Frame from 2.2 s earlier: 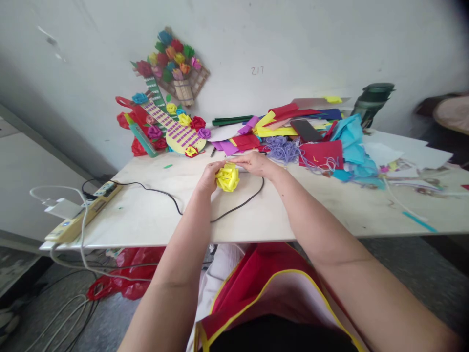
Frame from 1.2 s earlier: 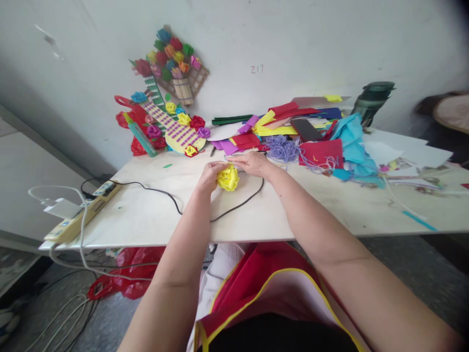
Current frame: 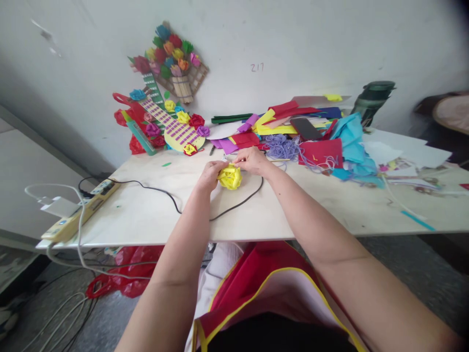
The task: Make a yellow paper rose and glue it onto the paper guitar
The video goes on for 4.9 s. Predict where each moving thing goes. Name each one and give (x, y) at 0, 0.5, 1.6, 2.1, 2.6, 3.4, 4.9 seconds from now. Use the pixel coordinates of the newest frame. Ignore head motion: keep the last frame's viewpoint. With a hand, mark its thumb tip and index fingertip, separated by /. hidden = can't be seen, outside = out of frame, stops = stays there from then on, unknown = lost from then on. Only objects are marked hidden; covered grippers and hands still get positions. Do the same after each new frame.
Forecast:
yellow paper rose: (230, 177) (231, 176) (234, 171) (232, 170) (231, 169) (223, 163) (223, 163)
white hot glue gun: hidden hidden (241, 166) (241, 166) (241, 166) (241, 166) (255, 141)
thin wooden stick: (234, 162) (237, 162) (245, 155) (244, 157) (246, 156) (281, 166) hidden
left hand: (229, 164)/(228, 170) (231, 165)/(228, 170) (235, 170)/(232, 161) (233, 169)/(230, 159) (233, 168)/(231, 159) (223, 162)/(220, 155) (224, 162)/(219, 153)
right hand: (235, 165)/(230, 164) (237, 165)/(231, 165) (241, 161)/(234, 153) (241, 160)/(241, 159) (244, 158)/(245, 159) (256, 161)/(253, 158) (251, 159)/(258, 157)

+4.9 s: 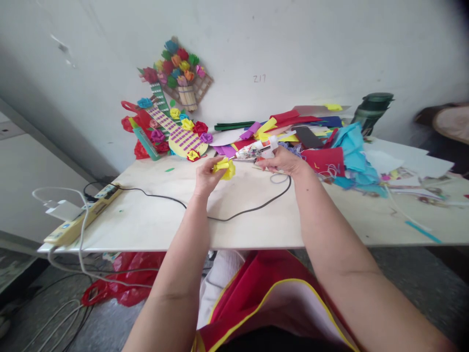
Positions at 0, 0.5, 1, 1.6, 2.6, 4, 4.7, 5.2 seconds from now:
white hot glue gun: (258, 149) (255, 151) (253, 152) (251, 152) (262, 137) (230, 180) (239, 177) (239, 177)
thin wooden stick: hidden hidden hidden hidden hidden (285, 174) (287, 173) (254, 156)
left hand: (226, 169)/(222, 159) (226, 169)/(224, 159) (226, 169)/(225, 159) (226, 168)/(225, 159) (222, 166)/(219, 158) (215, 164)/(211, 154) (225, 170)/(220, 158) (225, 176)/(224, 164)
right hand: (254, 166)/(261, 164) (253, 166)/(261, 166) (251, 165)/(254, 161) (250, 165)/(249, 159) (255, 150)/(261, 155) (243, 181)/(231, 172) (271, 173)/(264, 170) (255, 160)/(258, 168)

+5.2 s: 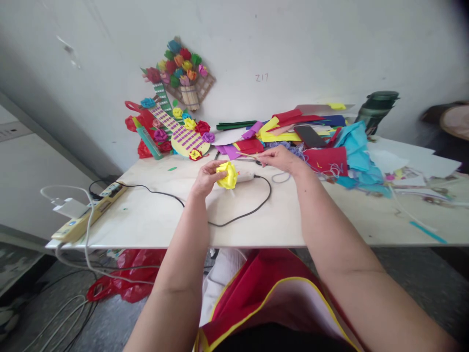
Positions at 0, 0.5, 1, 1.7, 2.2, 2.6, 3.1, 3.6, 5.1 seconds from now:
yellow paper rose: (227, 175) (229, 178) (232, 179) (234, 181) (235, 182) (236, 182) (236, 181) (235, 179) (234, 176)
thin wooden stick: (256, 155) (252, 162) (248, 166) (243, 167) (244, 167) (244, 166) (246, 165) (246, 163) (241, 164)
left hand: (227, 175)/(226, 164) (232, 177)/(231, 167) (235, 177)/(234, 168) (237, 179)/(236, 169) (238, 182)/(239, 168) (237, 181)/(237, 167) (236, 180)/(236, 168) (236, 177)/(234, 166) (230, 173)/(231, 163)
right hand: (257, 159)/(261, 167) (255, 165)/(257, 169) (251, 167)/(249, 169) (239, 168)/(250, 174) (240, 168)/(250, 174) (241, 168)/(247, 172) (244, 167)/(244, 168) (243, 166)/(243, 166) (241, 166)/(236, 166)

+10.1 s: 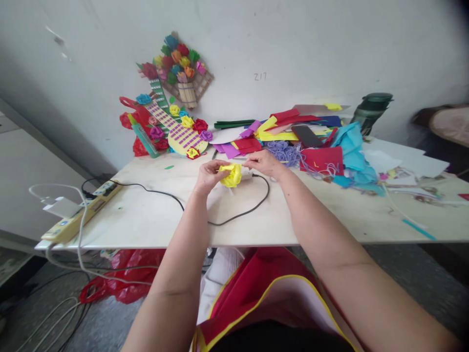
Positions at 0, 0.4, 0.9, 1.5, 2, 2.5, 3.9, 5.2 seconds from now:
yellow paper rose: (232, 175) (229, 174) (226, 172) (239, 179) stops
thin wooden stick: (244, 161) (245, 161) (247, 158) (250, 151) (249, 150) (246, 156) (239, 161) (239, 159)
left hand: (232, 173)/(229, 166) (230, 171)/(226, 164) (225, 169)/(221, 157) (239, 177)/(238, 163) (237, 175)/(242, 162) unknown
right hand: (243, 165)/(248, 170) (244, 165)/(249, 167) (254, 159)/(259, 167) (254, 154)/(254, 159) (251, 154)/(253, 157) (245, 158)/(246, 164) (244, 167)/(236, 165) (239, 161)/(244, 168)

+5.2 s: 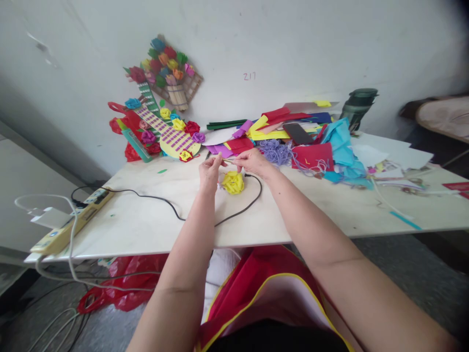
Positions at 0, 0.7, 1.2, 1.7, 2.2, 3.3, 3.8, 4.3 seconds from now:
thin wooden stick: (230, 160) (230, 161) (239, 166) (235, 161) (226, 160) (236, 152) (245, 151) (244, 152)
left hand: (222, 153)/(224, 165) (223, 154)/(225, 166) (223, 155)/(226, 164) (223, 154)/(227, 162) (213, 153)/(220, 165) (184, 160)/(190, 162) (183, 172)/(174, 175) unknown
right hand: (230, 162)/(235, 169) (227, 159)/(233, 165) (259, 130)/(256, 141) (240, 154)/(239, 158) (231, 164)/(237, 171) (238, 156)/(240, 164) (247, 162)/(251, 166) (248, 164)/(247, 167)

